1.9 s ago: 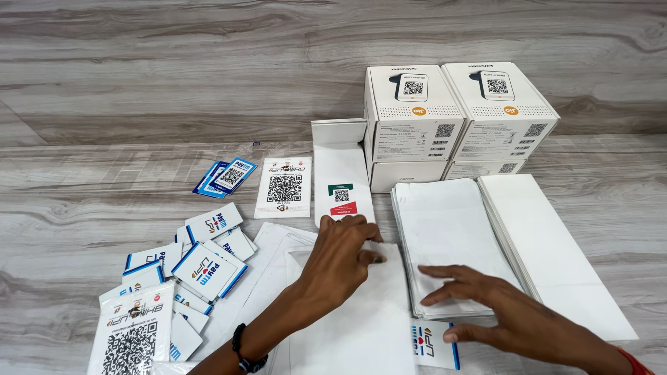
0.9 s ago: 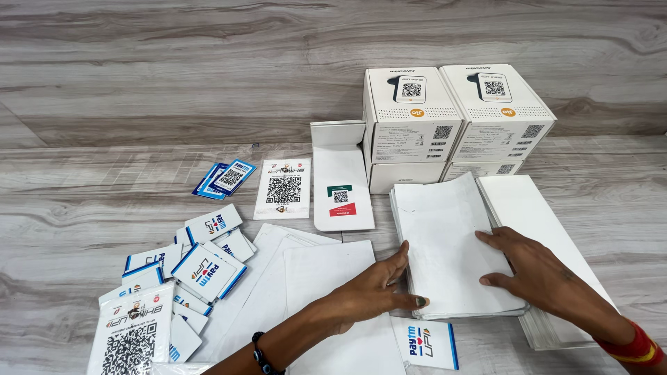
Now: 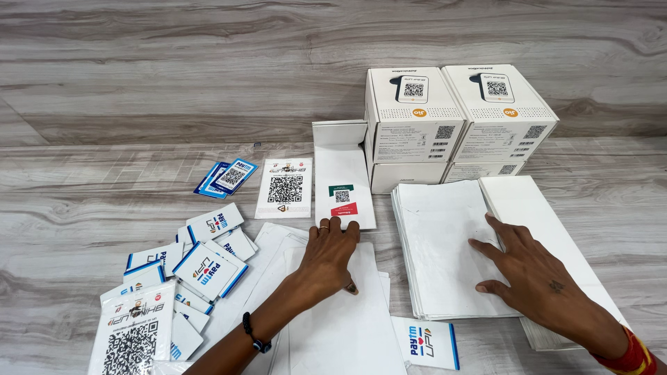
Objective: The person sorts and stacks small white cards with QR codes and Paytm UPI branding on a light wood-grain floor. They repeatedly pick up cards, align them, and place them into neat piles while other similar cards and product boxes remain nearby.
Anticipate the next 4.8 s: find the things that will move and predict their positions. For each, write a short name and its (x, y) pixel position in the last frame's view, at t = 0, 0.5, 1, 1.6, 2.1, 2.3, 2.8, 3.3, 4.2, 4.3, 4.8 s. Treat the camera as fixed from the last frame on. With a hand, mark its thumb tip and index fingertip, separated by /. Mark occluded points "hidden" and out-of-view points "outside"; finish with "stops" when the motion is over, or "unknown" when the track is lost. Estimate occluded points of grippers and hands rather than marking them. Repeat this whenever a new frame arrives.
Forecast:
white paper envelope: (342, 318) (355, 310) (444, 277) (458, 243) (454, 247) (454, 247) (454, 247) (454, 247) hidden hidden hidden
white paper envelope: hidden hidden (340, 334) (340, 334) (340, 334) (336, 329) (341, 328) (370, 319) (460, 245) stops
left hand: (351, 289)/(352, 241) (354, 252)/(365, 234) (390, 241)/(369, 187) (421, 297)/(407, 259) (379, 304)/(385, 269) (368, 310)/(371, 272) (369, 302)/(377, 277) (377, 268)/(393, 260) (413, 317)/(407, 259) (414, 323)/(412, 266) (367, 316)/(371, 286)
right hand: (479, 293)/(471, 241) (453, 308)/(446, 290) (469, 288)/(456, 250) (485, 266)/(485, 225) (480, 279)/(468, 242) (481, 278)/(469, 244) (470, 286)/(456, 250) (453, 345)/(433, 324) (481, 271)/(475, 226) (481, 269)/(475, 222) (485, 274)/(472, 217)

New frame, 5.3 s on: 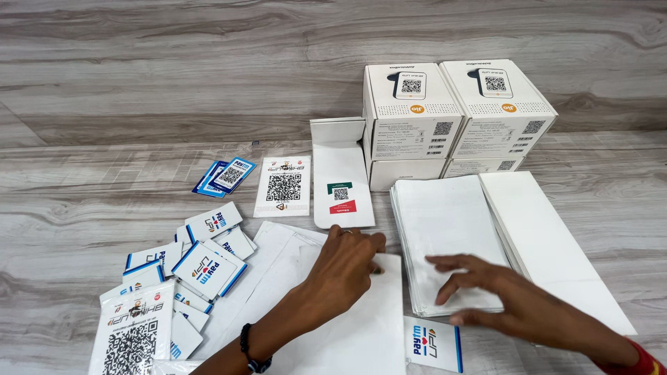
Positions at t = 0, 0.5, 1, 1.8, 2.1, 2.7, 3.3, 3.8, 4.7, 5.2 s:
white paper envelope: (349, 321) (424, 271) (454, 240) (456, 245) (456, 245) (456, 245) hidden hidden hidden hidden
white paper envelope: hidden hidden (293, 298) (302, 309) (307, 313) (422, 279) (455, 243) (453, 242) (453, 242) hidden
white paper envelope: hidden hidden hidden hidden hidden hidden (287, 294) (287, 294) (368, 312) (450, 238)
left hand: (364, 268)/(374, 259) (386, 234)/(376, 190) (410, 302)/(405, 245) (338, 275)/(355, 266) (352, 272)/(354, 271) (379, 224)/(370, 190) (422, 289)/(402, 252) (385, 296)/(392, 261) (380, 246)/(376, 233) (396, 267)/(395, 218)
right hand: (452, 319)/(438, 302) (454, 293)/(438, 253) (482, 269)/(479, 227) (490, 274)/(481, 223) (479, 273)/(472, 233) (449, 315)/(433, 273) (476, 271)/(486, 234) (468, 333)/(433, 270) (431, 348)/(407, 304) (469, 264)/(467, 217)

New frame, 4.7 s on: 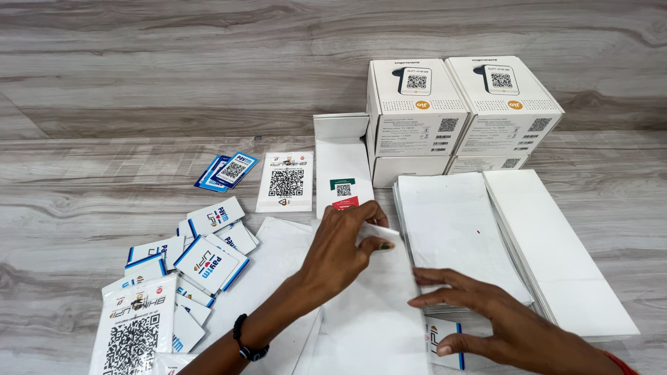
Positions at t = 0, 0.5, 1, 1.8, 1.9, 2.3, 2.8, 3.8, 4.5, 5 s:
white paper envelope: (370, 310) (454, 236) (456, 242) (457, 242) (457, 242) (457, 242) (457, 242) hidden hidden hidden
white paper envelope: hidden (281, 283) (281, 283) (284, 308) (284, 308) (292, 311) (375, 304) (456, 240) stops
white paper envelope: hidden hidden hidden hidden hidden hidden (282, 285) (282, 285) (296, 319) (352, 307)
left hand: (383, 243)/(379, 231) (399, 265)/(398, 216) (396, 302)/(403, 255) (309, 256)/(317, 224) (308, 250)/(313, 225) (342, 245)/(333, 220) (403, 238)/(380, 227) (432, 294)/(402, 246) (326, 284)/(340, 234) (375, 235)/(372, 226)
right hand: (434, 348)/(409, 302) (472, 263)/(471, 216) (474, 273)/(476, 230) (473, 273)/(471, 233) (474, 273)/(471, 233) (458, 287)/(448, 252) (449, 358)/(430, 327) (482, 288)/(493, 246) (475, 314)/(460, 258) (444, 338)/(425, 299)

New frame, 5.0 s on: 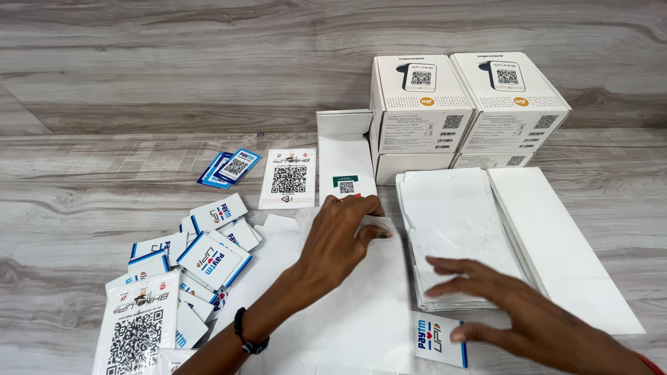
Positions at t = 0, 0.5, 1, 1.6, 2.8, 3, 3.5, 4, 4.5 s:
white paper envelope: (356, 302) (438, 258) (466, 231) (461, 239) hidden hidden hidden hidden hidden
white paper envelope: hidden (286, 317) (291, 309) (298, 309) (467, 253) (465, 251) (460, 239) stops
white paper envelope: (359, 341) (359, 341) (359, 341) (359, 341) (359, 341) (359, 341) (359, 341) (349, 351) (360, 352)
left hand: (379, 231)/(376, 223) (373, 233)/(365, 186) (315, 265)/(321, 229) (331, 257)/(330, 234) (437, 280)/(396, 235) (434, 283)/(398, 234) (373, 326)/(386, 278) (352, 350)/(379, 299) (348, 329)/(375, 303)
right hand: (447, 335)/(429, 296) (466, 296)/(452, 249) (495, 278)/(496, 225) (482, 279)/(477, 224) (488, 251)/(487, 222) (481, 275)/(485, 228) (469, 324)/(433, 263) (465, 319)/(441, 261) (455, 324)/(435, 272)

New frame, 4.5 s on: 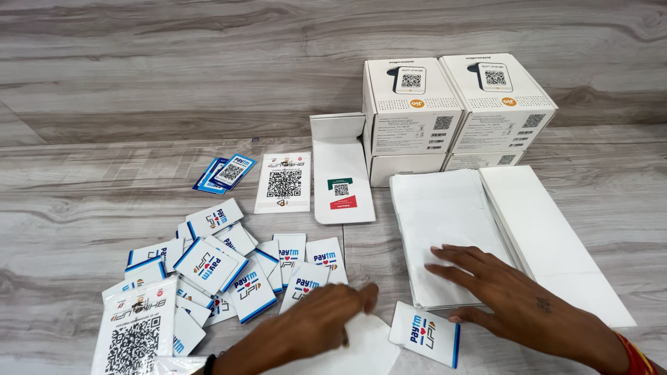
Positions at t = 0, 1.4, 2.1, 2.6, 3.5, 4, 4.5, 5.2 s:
white paper envelope: (349, 352) (446, 231) stops
plastic-wrapped BHIM UPI QR card: (135, 334) (135, 334) (135, 334) (177, 327) (269, 304) (288, 161) (280, 171) (280, 180)
blue and white Paytm card: (424, 334) (424, 334) (424, 334) (417, 326) (354, 317) (360, 312) stops
left hand: (341, 330)/(367, 303) (445, 271)/(396, 231) (253, 361)/(253, 302) (208, 353)/(176, 316) (254, 283)/(250, 248) (261, 170)/(266, 171) (268, 238)/(271, 235) (273, 186)/(261, 168)
right hand: (447, 322)/(426, 270) (467, 299)/(450, 227) (434, 348)/(410, 289) (405, 364)/(385, 344) (334, 316)/(322, 284) (313, 166)/(303, 156) (303, 174)/(299, 166) (298, 214)/(294, 195)

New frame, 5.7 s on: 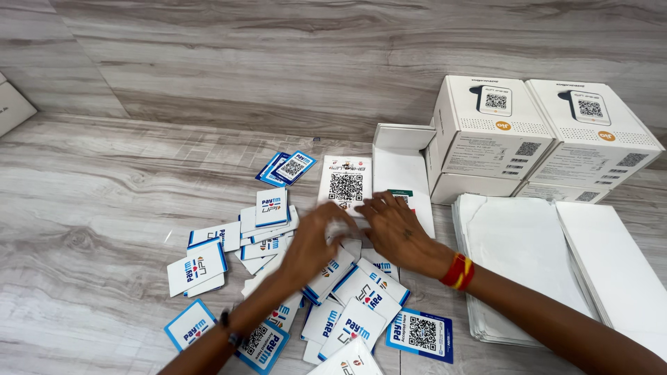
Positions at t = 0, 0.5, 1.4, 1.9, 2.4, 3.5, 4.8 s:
plastic-wrapped BHIM UPI QR card with orange logo: (349, 363) (343, 288) (335, 185) (344, 186) (344, 184) (365, 183) (365, 183)
left hand: (349, 239)/(352, 226) (369, 365)/(376, 347) (314, 166)/(295, 146) (330, 185)/(310, 157) (333, 187)/(315, 158) (490, 284)/(444, 248) (419, 323)/(428, 290)
right hand: (368, 233)/(360, 207) (368, 288)/(358, 261) (369, 173)/(377, 146) (367, 193)/(357, 173) (353, 217)/(346, 205) (524, 352)/(525, 281) outside/(478, 366)

